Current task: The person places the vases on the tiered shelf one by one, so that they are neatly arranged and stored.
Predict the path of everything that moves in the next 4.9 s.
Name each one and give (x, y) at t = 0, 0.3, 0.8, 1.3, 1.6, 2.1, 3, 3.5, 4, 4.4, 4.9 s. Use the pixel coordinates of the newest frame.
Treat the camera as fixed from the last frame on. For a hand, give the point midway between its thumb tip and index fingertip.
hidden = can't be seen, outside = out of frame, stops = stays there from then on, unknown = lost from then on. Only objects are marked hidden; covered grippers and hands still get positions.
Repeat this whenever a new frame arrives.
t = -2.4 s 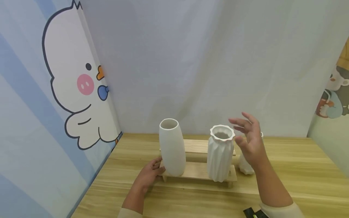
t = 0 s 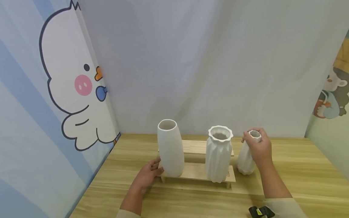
small white tapered faceted vase: (249, 153) (248, 154) (249, 154) (250, 155) (249, 155) (249, 155) (253, 148) (254, 142) (255, 139) (255, 134) (250, 130)
right hand: (239, 132) (240, 132) (240, 132) (241, 133) (242, 134) (241, 133) (244, 124) (245, 119) (246, 114) (247, 109) (243, 103)

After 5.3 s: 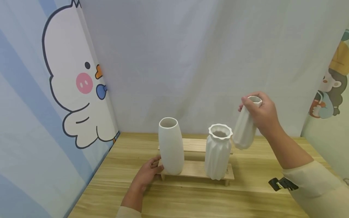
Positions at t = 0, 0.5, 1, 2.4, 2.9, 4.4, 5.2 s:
small white tapered faceted vase: (247, 124) (241, 121) (235, 119) (222, 117) (218, 118) (216, 122) (215, 121)
right hand: (238, 100) (231, 98) (225, 97) (212, 97) (209, 98) (207, 104) (207, 104)

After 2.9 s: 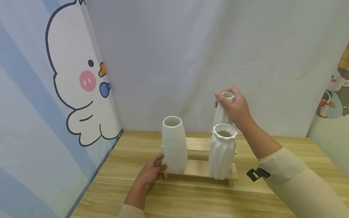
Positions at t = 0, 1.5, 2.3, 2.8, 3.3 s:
right hand: (213, 96) (212, 103) stops

